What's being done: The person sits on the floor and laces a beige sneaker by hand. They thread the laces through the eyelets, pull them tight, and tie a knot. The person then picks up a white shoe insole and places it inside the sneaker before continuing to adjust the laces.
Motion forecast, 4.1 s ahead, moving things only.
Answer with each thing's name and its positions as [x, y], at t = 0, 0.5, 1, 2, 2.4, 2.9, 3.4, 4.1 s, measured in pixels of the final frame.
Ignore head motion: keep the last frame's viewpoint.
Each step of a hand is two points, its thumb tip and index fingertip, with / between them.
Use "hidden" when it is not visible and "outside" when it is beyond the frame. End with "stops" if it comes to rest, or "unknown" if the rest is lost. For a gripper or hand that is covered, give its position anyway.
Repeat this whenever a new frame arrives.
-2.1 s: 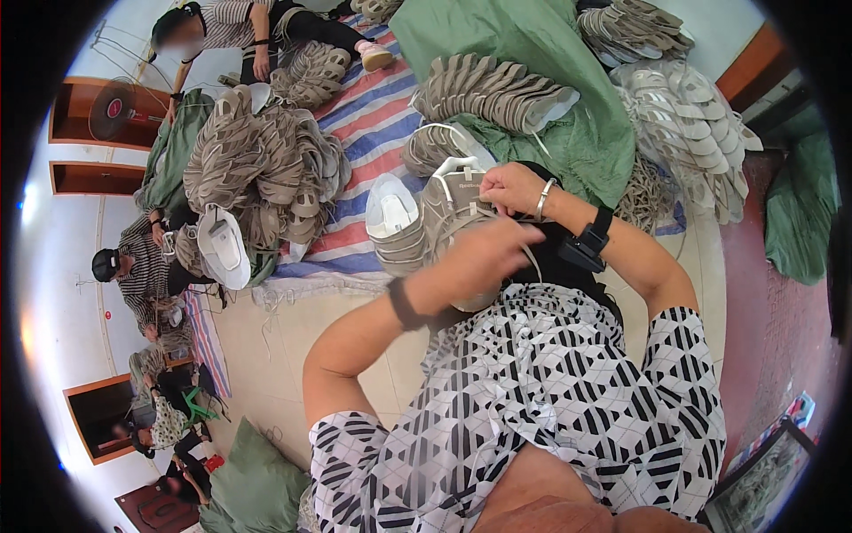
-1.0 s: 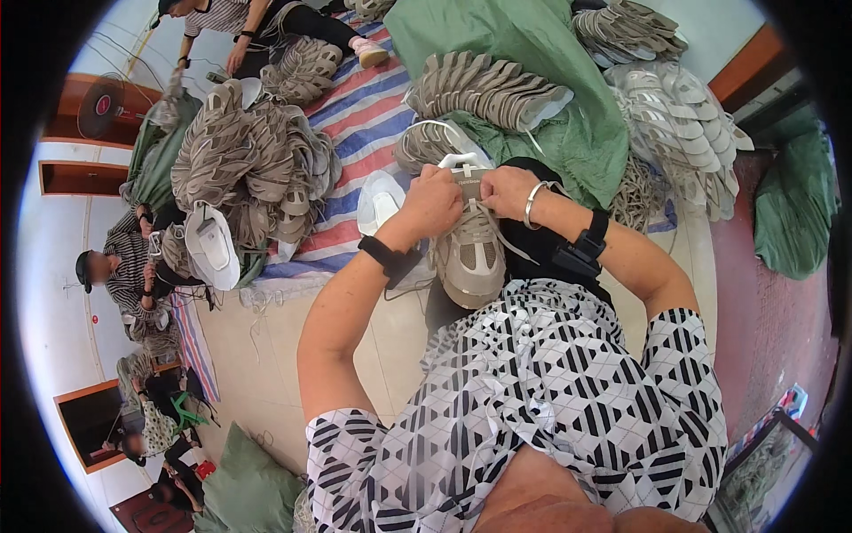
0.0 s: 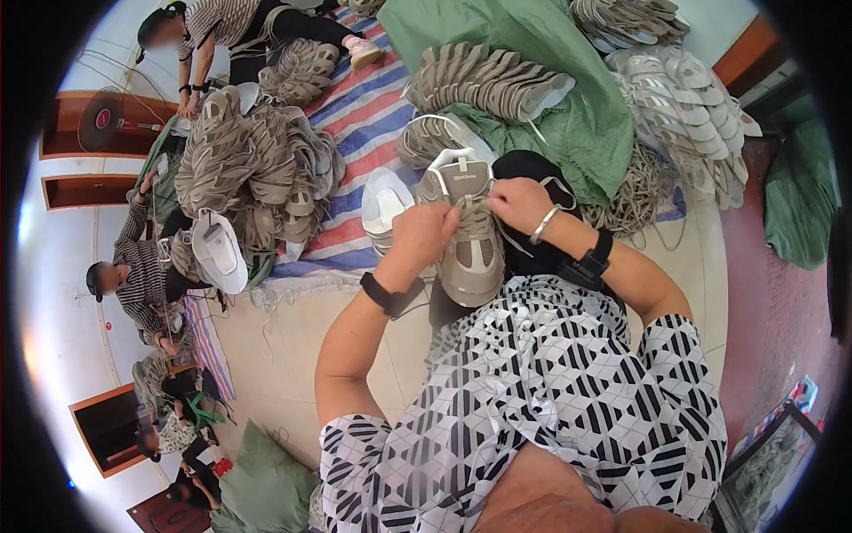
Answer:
left hand: [457, 212]/[441, 224] [312, 205]/[326, 196] [252, 259]/[261, 244] [465, 178]/[464, 174] [440, 208]/[425, 189] [438, 210]/[427, 210] [419, 189]/[422, 184] [333, 204]/[335, 197]
right hand: [484, 202]/[498, 202] [535, 198]/[540, 210] [676, 152]/[674, 169] [501, 200]/[507, 198] [567, 166]/[571, 171] [494, 211]/[494, 201] [521, 213]/[522, 206] [520, 199]/[528, 195]

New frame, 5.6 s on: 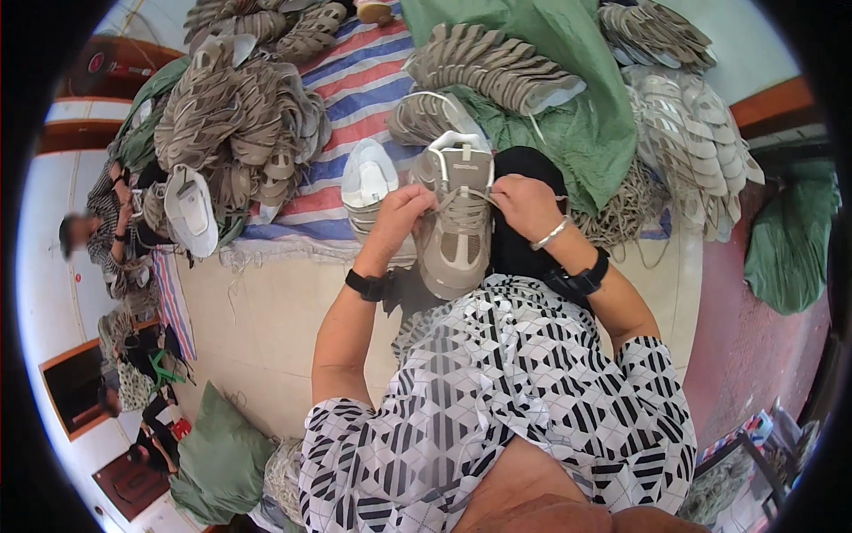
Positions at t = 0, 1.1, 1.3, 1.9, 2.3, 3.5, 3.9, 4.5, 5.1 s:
beige sneaker upper: [455, 220] [456, 221] [455, 221] [456, 228] [456, 231] [455, 222] [456, 221] [465, 236] [440, 223]
beige shoelace: [462, 207] [462, 209] [459, 212] [472, 211] [487, 202] [463, 202] [462, 201] [515, 179] [444, 202]
left hand: [429, 194]/[434, 207] [420, 194]/[431, 178] [427, 187]/[430, 179] [472, 197]/[467, 193] [471, 208]/[463, 203] [445, 190]/[439, 183] [440, 194]/[429, 190] [495, 172]/[504, 175] [247, 199]/[256, 193]
right hand: [497, 194]/[500, 195] [493, 192]/[495, 188] [486, 193]/[491, 190] [504, 123]/[503, 130] [583, 21]/[574, 24] [485, 130]/[489, 127] [537, 140]/[539, 150] unknown

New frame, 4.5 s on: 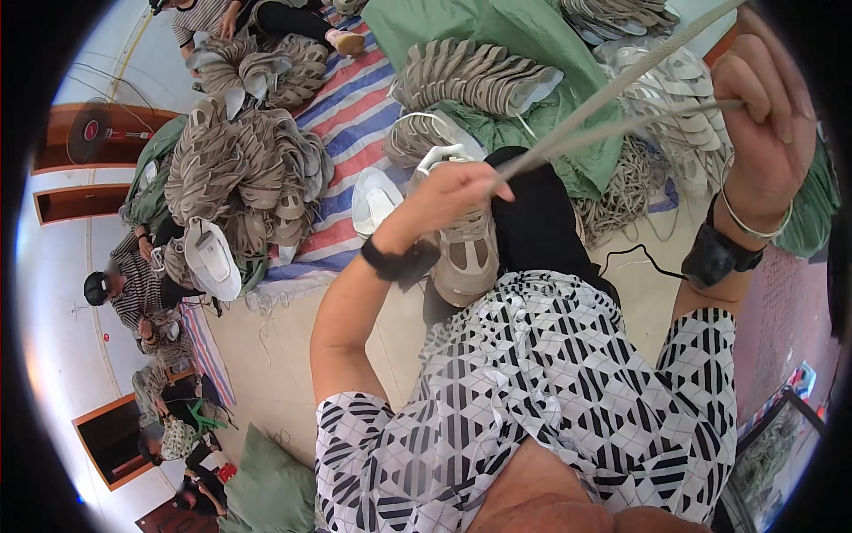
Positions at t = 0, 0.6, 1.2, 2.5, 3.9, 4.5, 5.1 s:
beige sneaker upper: [465, 237] [446, 233] [453, 228] [450, 229] [456, 239] [456, 239] [452, 227]
beige shoelace: [503, 176] [448, 212] [452, 212] [454, 211] [488, 216] [455, 208] [457, 202]
left hand: [483, 173]/[493, 175] [264, 241]/[271, 234] [401, 208]/[411, 200] [424, 199]/[416, 201] [361, 116]/[370, 124] [432, 163]/[451, 178] [354, 176]/[368, 171]

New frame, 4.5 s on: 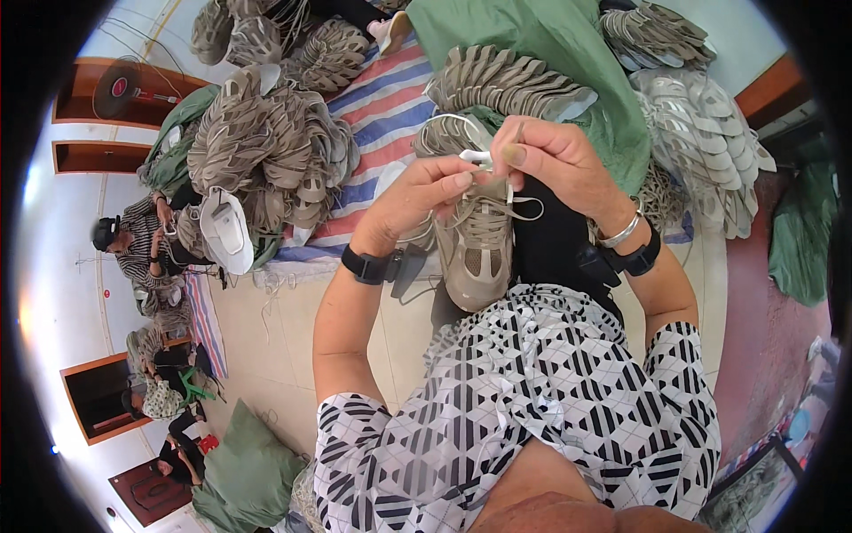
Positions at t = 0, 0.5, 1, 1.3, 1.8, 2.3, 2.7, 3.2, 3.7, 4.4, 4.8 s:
left hand: [468, 167]/[484, 184] [386, 169]/[400, 166] [327, 184]/[337, 175] [427, 179]/[435, 183] [440, 194]/[442, 207] [452, 187]/[455, 206] [468, 189]/[458, 189] [448, 201]/[455, 183] [447, 199]/[444, 187] [446, 186]/[443, 195] [459, 208]/[456, 220]
right hand: [501, 154]/[494, 164] [558, 154]/[568, 161] [528, 179]/[522, 176] [521, 191]/[521, 190] [519, 196]/[511, 188] [522, 185]/[509, 170] [519, 187]/[506, 177] [510, 190]/[510, 186] [480, 145]/[476, 136] [536, 164]/[537, 165] [534, 207]/[539, 204]

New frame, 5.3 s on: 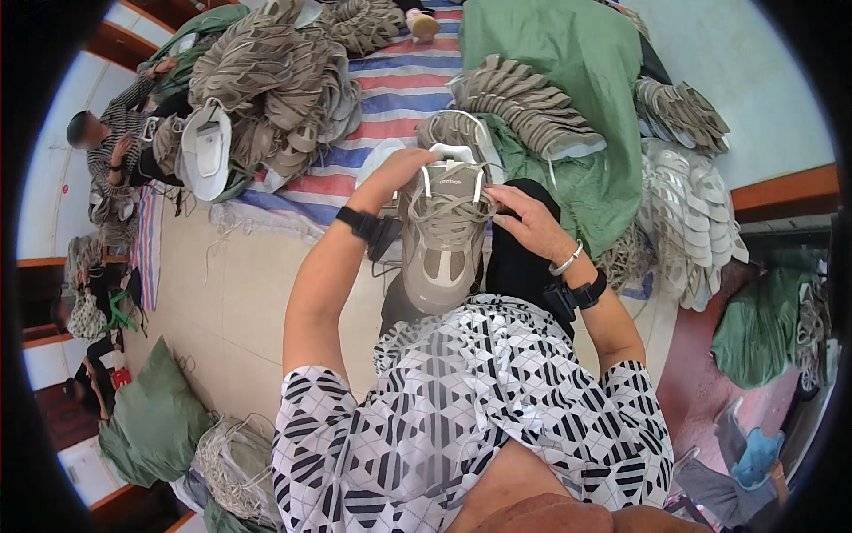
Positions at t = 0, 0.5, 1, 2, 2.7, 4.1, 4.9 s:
beige sneaker upper: [443, 231] [397, 217] [464, 222] [383, 171] hidden hidden hidden
beige shoelace: [446, 212] [394, 183] [469, 211] hidden hidden hidden hidden
stack of laced beige uppers with white insoles: [377, 165] [377, 165] [377, 165] [385, 204] [385, 194] hidden hidden
stack of unlaced beige sneaker uppers: [455, 132] [455, 132] [455, 132] [455, 132] [455, 132] [449, 171] [452, 208]
left hand: [435, 156]/[435, 162] [353, 166]/[392, 159] [430, 151]/[452, 170] [391, 220]/[388, 204] [380, 188]/[379, 174] [392, 116]/[424, 123] [414, 124]/[443, 135]
right hand: [501, 220]/[487, 191] [502, 187]/[492, 179] [486, 172]/[474, 164] [513, 197]/[514, 189] [531, 199]/[532, 184] [557, 133]/[548, 121] [489, 214]/[481, 222]

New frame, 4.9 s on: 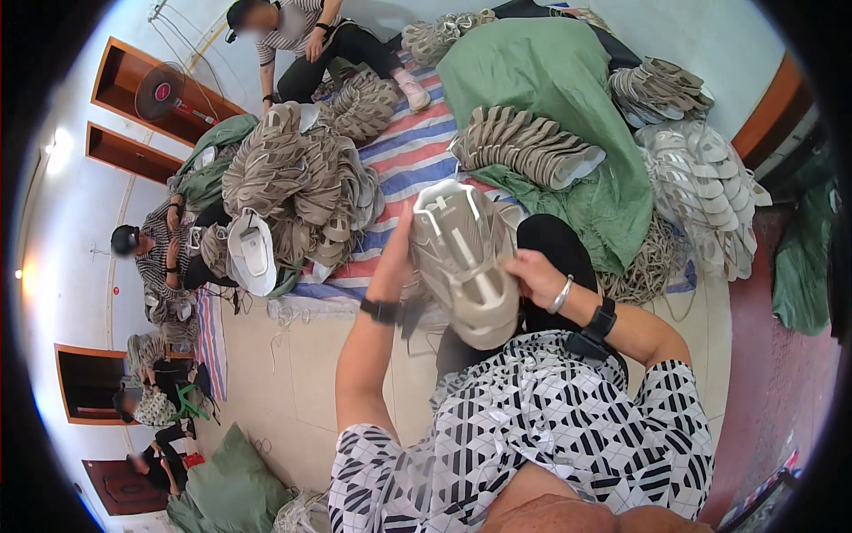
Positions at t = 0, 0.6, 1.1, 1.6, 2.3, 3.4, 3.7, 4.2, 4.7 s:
stack of unlaced beige sneaker uppers: [465, 263] [485, 280] [492, 294] [498, 277] [493, 267] stops
beige shoelace: hidden hidden hidden hidden [615, 303] [542, 244] [536, 247] [544, 321] [557, 293]
left hand: [410, 201]/[440, 202] [481, 250]/[454, 213] [508, 277]/[481, 217] [502, 283]/[477, 232] [503, 319]/[474, 266] [485, 271]/[488, 285] [448, 283]/[452, 291] [404, 375]/[406, 376] [531, 259]/[542, 230]
right hand: [500, 258]/[497, 267] [502, 236]/[502, 227] [512, 245]/[513, 236] [590, 204]/[582, 199] [591, 298]/[591, 299] [596, 225]/[602, 230] [627, 215]/[631, 219] [627, 220]/[628, 226] [544, 252]/[545, 254]

